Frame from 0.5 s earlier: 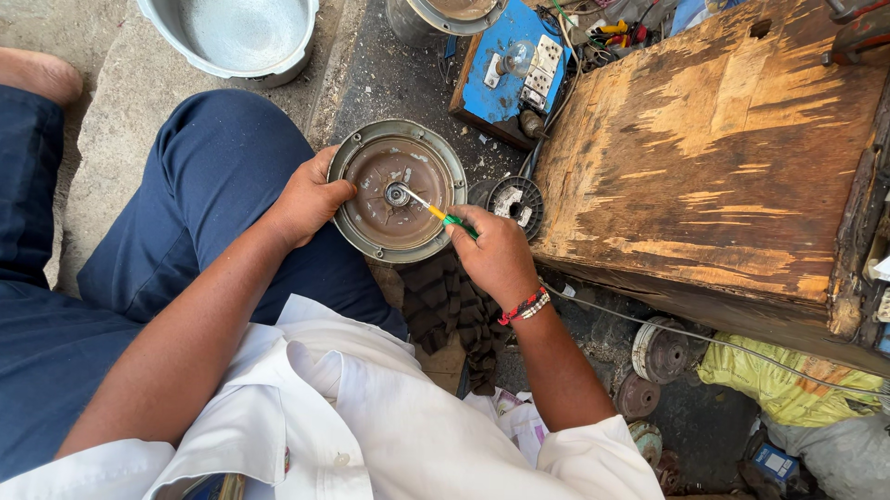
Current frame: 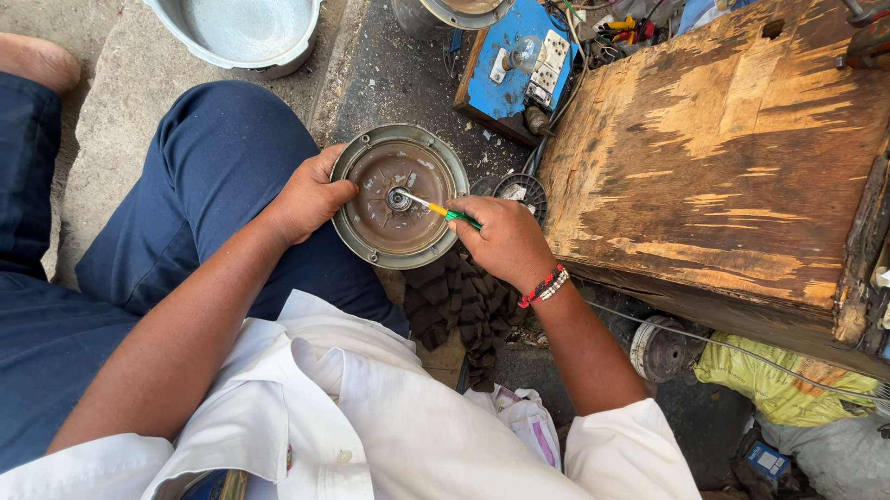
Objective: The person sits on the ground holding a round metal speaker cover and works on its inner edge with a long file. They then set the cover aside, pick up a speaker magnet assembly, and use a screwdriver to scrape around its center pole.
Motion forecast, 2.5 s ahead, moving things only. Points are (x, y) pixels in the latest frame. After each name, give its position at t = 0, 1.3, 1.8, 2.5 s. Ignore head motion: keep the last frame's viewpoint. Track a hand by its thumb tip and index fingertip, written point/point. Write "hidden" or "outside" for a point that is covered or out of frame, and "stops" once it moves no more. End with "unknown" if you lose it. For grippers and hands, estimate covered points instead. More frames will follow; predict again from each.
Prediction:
green and yellow screwdriver: (441, 210) (446, 218) (480, 257) (681, 313)
left hand: (354, 189)/(368, 154) (362, 198)/(385, 162) (360, 186)/(371, 147) (346, 186)/(361, 148)
right hand: (451, 222)/(451, 206) (464, 227)/(455, 216) (502, 270)/(496, 251) (672, 330)/(665, 298)

